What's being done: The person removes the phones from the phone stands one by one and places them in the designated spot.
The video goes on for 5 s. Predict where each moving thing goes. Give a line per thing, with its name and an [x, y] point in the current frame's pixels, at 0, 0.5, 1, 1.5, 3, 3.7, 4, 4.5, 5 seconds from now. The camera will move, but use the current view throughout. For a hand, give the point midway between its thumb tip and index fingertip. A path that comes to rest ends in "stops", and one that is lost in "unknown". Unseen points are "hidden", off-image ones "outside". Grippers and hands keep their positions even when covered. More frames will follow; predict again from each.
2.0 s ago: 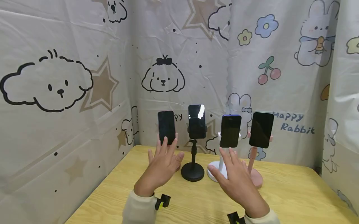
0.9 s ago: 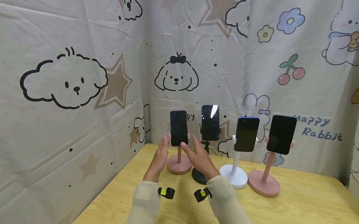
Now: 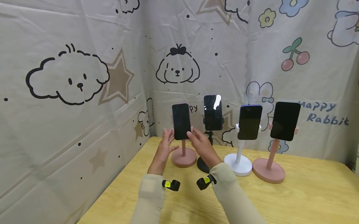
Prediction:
pink phone stand: [184, 147] [182, 154] [184, 161] [183, 167] [212, 190] [222, 200] stops
phone in magenta case: [182, 121] [179, 129] [186, 135] [187, 141] [224, 159] [227, 166] stops
left hand: [167, 128] [165, 129] [174, 135] [177, 144] [210, 164] [213, 170] [213, 172] [214, 172] [212, 175]
right hand: [186, 130] [185, 137] [193, 144] [194, 151] [224, 171] [228, 176] [228, 176] [230, 177] [229, 166]

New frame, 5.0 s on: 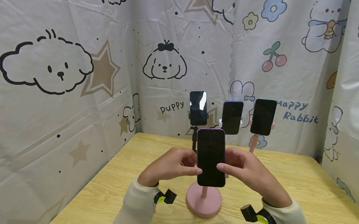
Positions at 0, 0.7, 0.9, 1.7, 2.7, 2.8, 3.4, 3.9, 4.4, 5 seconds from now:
phone in magenta case: [211, 157] [211, 157] [211, 158] [211, 158] [214, 159] [214, 159] [214, 159] [212, 160] [216, 159] [249, 152]
left hand: [195, 166] [193, 170] [193, 171] [194, 170] [189, 170] [189, 170] [191, 170] [196, 172] [194, 173] [195, 170]
right hand: [211, 158] [208, 149] [208, 149] [207, 149] [211, 149] [211, 149] [212, 147] [209, 148] [214, 146] [245, 139]

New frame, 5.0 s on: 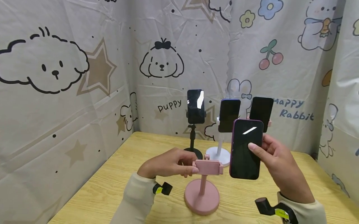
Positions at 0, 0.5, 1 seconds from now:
phone in magenta case: [246, 149] [279, 154] [294, 170]
right hand: [243, 137] [272, 143] [287, 160]

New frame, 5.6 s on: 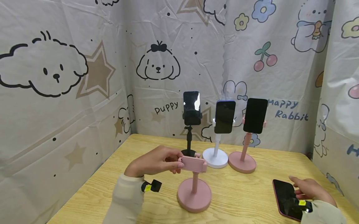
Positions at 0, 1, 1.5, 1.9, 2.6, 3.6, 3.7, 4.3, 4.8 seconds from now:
pink phone stand: [195, 182] [173, 169] [165, 161] [156, 155] [146, 152] stops
left hand: [179, 164] [159, 152] [150, 145] [142, 138] [131, 135] [127, 134] [127, 133] [123, 123] [141, 121]

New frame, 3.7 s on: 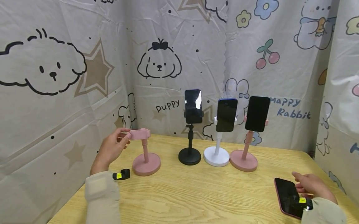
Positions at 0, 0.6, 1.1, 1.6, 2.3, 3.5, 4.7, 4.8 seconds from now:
left hand: [128, 131] [125, 121] [143, 119] [166, 122] [176, 119] stops
right hand: [288, 174] [286, 162] [277, 146] [234, 138] [199, 130] [193, 121] [196, 125] [196, 125]

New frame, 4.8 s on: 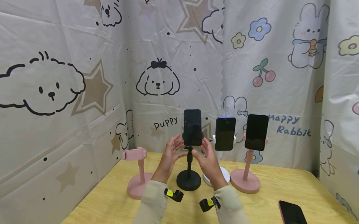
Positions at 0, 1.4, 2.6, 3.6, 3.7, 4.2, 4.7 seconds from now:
black phone stand: [190, 164] [190, 189] [193, 211] stops
dark blue phone with glossy screen: [192, 128] [194, 144] [200, 160] stops
left hand: [174, 135] [181, 150] [187, 166] stops
right hand: [194, 142] [202, 153] [206, 165] [208, 166] [208, 166] [209, 166] [204, 160]

